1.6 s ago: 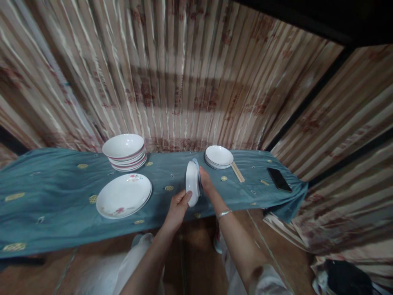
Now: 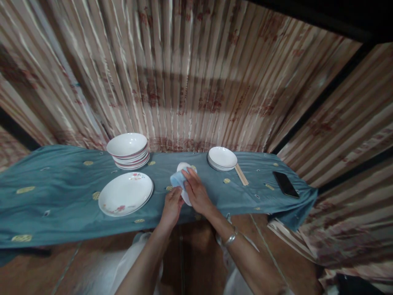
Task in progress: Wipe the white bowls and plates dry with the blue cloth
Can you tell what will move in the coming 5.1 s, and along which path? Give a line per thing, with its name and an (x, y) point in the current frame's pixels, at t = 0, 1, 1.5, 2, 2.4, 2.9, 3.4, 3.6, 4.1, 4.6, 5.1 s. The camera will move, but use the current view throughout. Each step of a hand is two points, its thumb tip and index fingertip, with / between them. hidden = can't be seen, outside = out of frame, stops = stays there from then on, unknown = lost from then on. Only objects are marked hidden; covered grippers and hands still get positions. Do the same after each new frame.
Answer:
white plate with dark rim: (185, 182) (189, 184) (185, 179) (186, 175) (193, 174) (196, 181) (199, 183) (195, 185) (193, 190) stops
blue cloth: (178, 179) (190, 183) (195, 185) (185, 191) (197, 190) (209, 201) (213, 201) (212, 203) (214, 189) (205, 188) (204, 178)
left hand: (184, 187)/(184, 189) (186, 188)/(185, 178) (183, 183)/(178, 173) (185, 181)/(179, 172) (191, 193)/(194, 181) (197, 200)/(206, 191) (188, 191)/(179, 181) (185, 191)/(185, 188) (186, 197)/(182, 189) (192, 201)/(176, 184) (193, 201)/(179, 184)

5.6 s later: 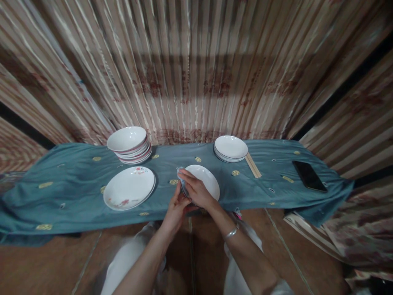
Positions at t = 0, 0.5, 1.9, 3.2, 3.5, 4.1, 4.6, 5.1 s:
blue cloth: (182, 179) (194, 200) (203, 172) (190, 205) (203, 210) (210, 186) (203, 175) (185, 186)
right hand: (185, 183)/(175, 175) (195, 199)/(186, 202) (206, 175)/(201, 165) (195, 205)/(192, 210) (205, 208)/(204, 214) (214, 190)/(207, 193) (204, 177)/(197, 167) (187, 189)/(180, 178)

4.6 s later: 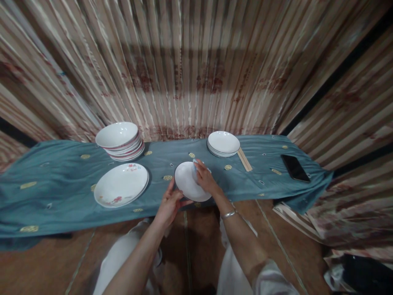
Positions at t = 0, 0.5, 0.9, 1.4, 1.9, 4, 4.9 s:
white plate with dark rim: (193, 181) (194, 181) (193, 180) (191, 174) (202, 164) (224, 141) (224, 141)
blue cloth: (196, 170) (179, 181) (193, 198) (219, 185) (227, 185) (220, 170) (147, 193)
left hand: (186, 191)/(177, 175) (183, 192)/(177, 176) (184, 191)/(175, 176) (183, 185)/(175, 172) (193, 175)/(184, 167) (216, 155)/(206, 147) unknown
right hand: (197, 173)/(191, 163) (181, 184)/(173, 174) (198, 198)/(186, 200) (221, 180)/(213, 183) (225, 173)/(220, 171) (223, 158)/(222, 153) (138, 185)/(146, 171)

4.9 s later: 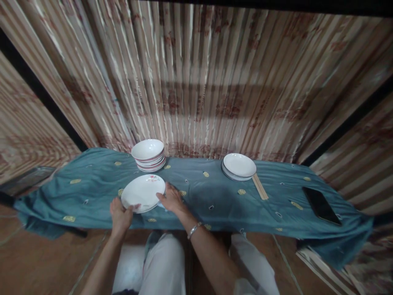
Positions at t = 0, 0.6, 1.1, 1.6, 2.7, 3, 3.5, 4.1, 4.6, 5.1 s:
blue cloth: (163, 203) (163, 206) (178, 208) (220, 199) (214, 191) (211, 182) (198, 193) (213, 209) (211, 188) (202, 202)
white plate with flower pattern: (143, 193) (144, 193) (156, 188) (199, 187) (209, 195) stops
right hand: (158, 194)/(166, 183) (161, 196)/(162, 186) (177, 196)/(177, 181) (220, 189)/(223, 180) (216, 197)/(210, 190) (211, 191)/(207, 181) (201, 195)/(195, 191) (212, 200)/(212, 211) (206, 195)/(202, 187) (203, 211)/(198, 210)

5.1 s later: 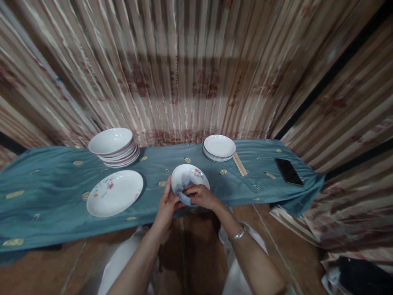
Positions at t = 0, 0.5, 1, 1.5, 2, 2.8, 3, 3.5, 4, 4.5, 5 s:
blue cloth: (183, 191) (202, 184) (196, 170) (177, 175) (183, 197) (198, 177) (192, 176) (187, 199) (204, 183) (192, 173) (180, 192)
right hand: (185, 200)/(180, 200) (203, 190)/(199, 190) (195, 175)/(192, 165) (178, 181)/(172, 172) (184, 197)/(177, 196) (198, 181)/(194, 178) (190, 180)/(185, 174) (187, 202)/(183, 203) (203, 188)/(201, 189) (187, 180)/(183, 170) (180, 196)/(174, 196)

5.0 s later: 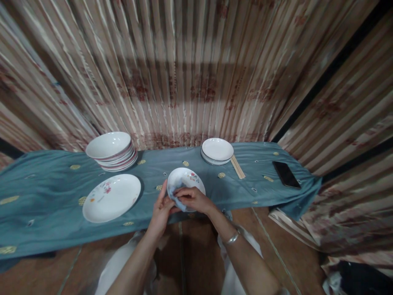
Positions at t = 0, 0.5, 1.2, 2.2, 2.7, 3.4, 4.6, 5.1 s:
blue cloth: (178, 196) (196, 201) (193, 176) (176, 183) (197, 177) (187, 209) (184, 204) (180, 180)
right hand: (178, 200)/(172, 200) (195, 201)/(192, 202) (187, 184)/(183, 178) (179, 185)/(174, 183) (192, 183)/(187, 181) (187, 210)/(182, 210) (184, 203)/(178, 204) (179, 189)/(175, 175)

